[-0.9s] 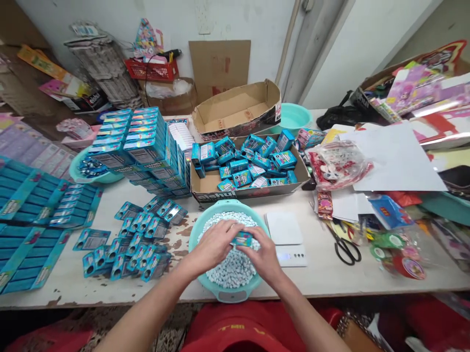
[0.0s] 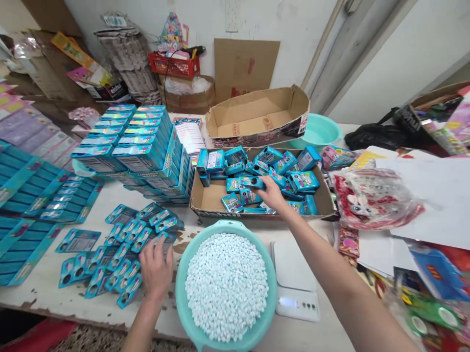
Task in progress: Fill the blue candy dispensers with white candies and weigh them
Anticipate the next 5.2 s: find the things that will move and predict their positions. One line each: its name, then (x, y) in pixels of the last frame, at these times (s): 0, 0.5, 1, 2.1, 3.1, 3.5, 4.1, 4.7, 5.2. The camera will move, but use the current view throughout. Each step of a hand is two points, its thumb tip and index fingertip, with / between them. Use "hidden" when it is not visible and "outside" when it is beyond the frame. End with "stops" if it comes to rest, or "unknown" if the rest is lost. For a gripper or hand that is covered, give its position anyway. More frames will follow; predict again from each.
blue candy dispenser: (252, 183) (326, 270) (360, 337) (251, 291) (247, 285) (247, 285) (252, 288) (275, 298) (246, 295)
left hand: (174, 247)/(169, 236) (229, 254)/(221, 244) (236, 248)/(232, 248) (233, 252)/(233, 249) (241, 250)/(239, 259) (239, 249)/(238, 255) (236, 250)/(236, 254) (245, 260)/(239, 262) (230, 258)/(230, 261)
right hand: (252, 186)/(253, 183) (331, 276)/(326, 259) (354, 327)/(366, 322) (243, 295)/(247, 279) (239, 292)/(245, 276) (241, 290)/(246, 276) (247, 294)/(252, 279) (270, 306)/(278, 289) (242, 299)/(246, 285)

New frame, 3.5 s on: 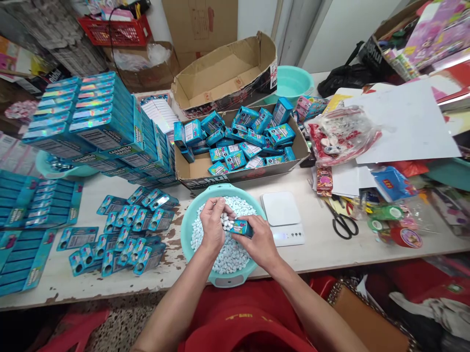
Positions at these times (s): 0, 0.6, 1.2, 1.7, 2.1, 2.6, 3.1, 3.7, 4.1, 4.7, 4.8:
blue candy dispenser: (239, 227) (242, 228) (262, 229) (239, 234) (239, 234) (239, 228) (247, 229) (275, 206) (289, 201) stops
blue candy dispenser: hidden hidden hidden hidden hidden hidden hidden hidden (221, 166) (234, 205) (259, 241)
left hand: (224, 198)/(225, 204) (221, 199)/(223, 204) (237, 214)/(231, 217) (218, 207)/(219, 211) (218, 204)/(219, 210) (224, 201)/(226, 212) (223, 198)/(221, 207) (220, 163)/(217, 159) (223, 166)/(217, 160) (232, 204)/(234, 207) (245, 222)/(248, 227)
right hand: (234, 232)/(237, 221) (239, 233)/(242, 221) (259, 235)/(264, 223) (237, 239)/(237, 227) (234, 239)/(236, 226) (236, 235)/(238, 223) (242, 233)/(246, 221) (275, 210)/(279, 202) (289, 201)/(295, 195) (259, 224)/(273, 195) (253, 253)/(255, 221)

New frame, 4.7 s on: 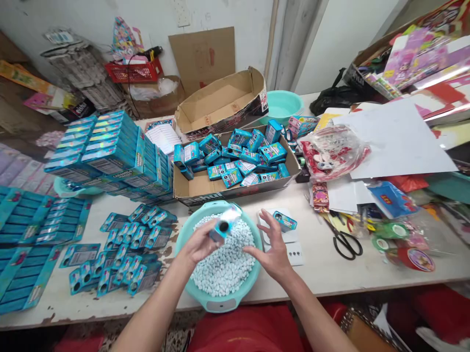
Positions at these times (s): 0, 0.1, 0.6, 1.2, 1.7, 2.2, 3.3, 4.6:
blue candy dispenser: (225, 224) (247, 263) (252, 294) (233, 256) (223, 255) (222, 252) (227, 252) (220, 259)
left hand: (222, 223)/(225, 226) (236, 242)/(239, 248) (233, 235)/(228, 237) (210, 222)/(214, 229) (208, 220)/(209, 229) (209, 218)/(210, 228) (199, 215)/(204, 217) (204, 223)/(207, 233)
right hand: (247, 244)/(260, 216) (239, 275)/(242, 242) (244, 298)/(251, 282) (234, 256)/(237, 246) (223, 254)/(225, 244) (222, 253)/(223, 243) (226, 256)/(230, 243) (222, 258)/(223, 246)

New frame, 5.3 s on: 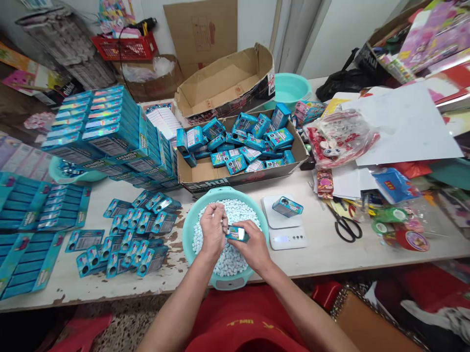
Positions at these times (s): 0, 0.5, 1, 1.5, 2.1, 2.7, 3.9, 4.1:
blue candy dispenser: (287, 206) (287, 206) (287, 206) (287, 206) (258, 211) (270, 206) (284, 203) (284, 203)
blue candy dispenser: (236, 233) (235, 230) (303, 233) (331, 226) stops
blue candy dispenser: hidden hidden hidden hidden hidden hidden (235, 198) (238, 214)
right hand: (230, 235)/(232, 224) (229, 236)/(232, 222) (302, 235)/(309, 226) (315, 220)/(336, 214) (258, 213)/(260, 206) (274, 208)/(278, 200) (252, 214)/(271, 192) (265, 218)/(267, 204)

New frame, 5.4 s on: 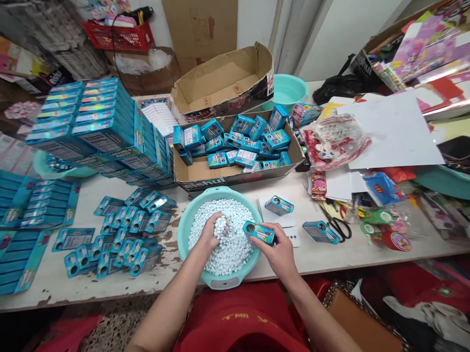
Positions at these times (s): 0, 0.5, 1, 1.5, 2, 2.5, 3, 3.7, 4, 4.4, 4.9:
blue candy dispenser: (258, 233) (239, 235) (238, 236) (243, 233) (241, 229) (248, 229) (256, 229) (230, 235) (229, 234) (231, 235) (235, 230)
left hand: (223, 213)/(223, 217) (217, 206)/(219, 209) (223, 202)/(223, 209) (229, 201)/(231, 207) (230, 201)/(233, 204) (217, 194)/(222, 196) (232, 218)/(228, 225) (210, 207)/(211, 216) (212, 205)/(214, 212) (220, 205)/(219, 213) (220, 198)/(217, 206)
right hand: (253, 237)/(259, 227) (230, 238)/(234, 228) (230, 238)/(234, 227) (234, 236)/(238, 224) (232, 233)/(238, 220) (240, 234)/(246, 219) (250, 233)/(255, 221) (222, 240)/(228, 227) (222, 239)/(228, 226) (223, 239)/(228, 225) (229, 234)/(234, 221)

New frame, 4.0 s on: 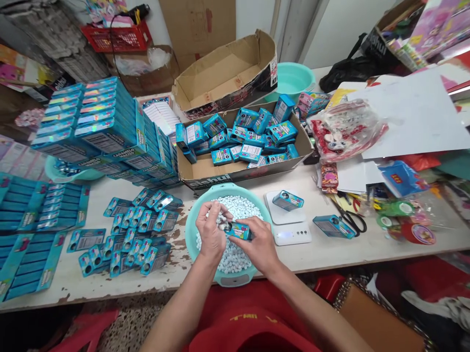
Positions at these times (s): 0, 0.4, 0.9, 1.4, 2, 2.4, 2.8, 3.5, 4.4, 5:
blue candy dispenser: (288, 200) (288, 200) (288, 200) (288, 200) (292, 192) (161, 249) (160, 251) (158, 255) stops
blue candy dispenser: (236, 231) (239, 232) (242, 227) (265, 229) (311, 239) (291, 206) (291, 206) (292, 207) (248, 225) (290, 207)
left hand: (218, 202)/(220, 209) (226, 202)/(225, 210) (226, 194)/(223, 203) (236, 198)/(235, 202) (286, 197)/(285, 189) (168, 218)/(148, 215) (173, 227)/(159, 225) (239, 215)/(238, 214) (227, 193)/(230, 208) (232, 210)/(229, 205)
right hand: (230, 236)/(235, 223) (230, 236)/(235, 222) (237, 231)/(241, 218) (259, 236)/(265, 222) (307, 239)/(310, 230) (289, 208)/(296, 201) (316, 218)/(318, 214) (291, 211)/(297, 203) (246, 230)/(248, 219) (290, 211)/(295, 204)

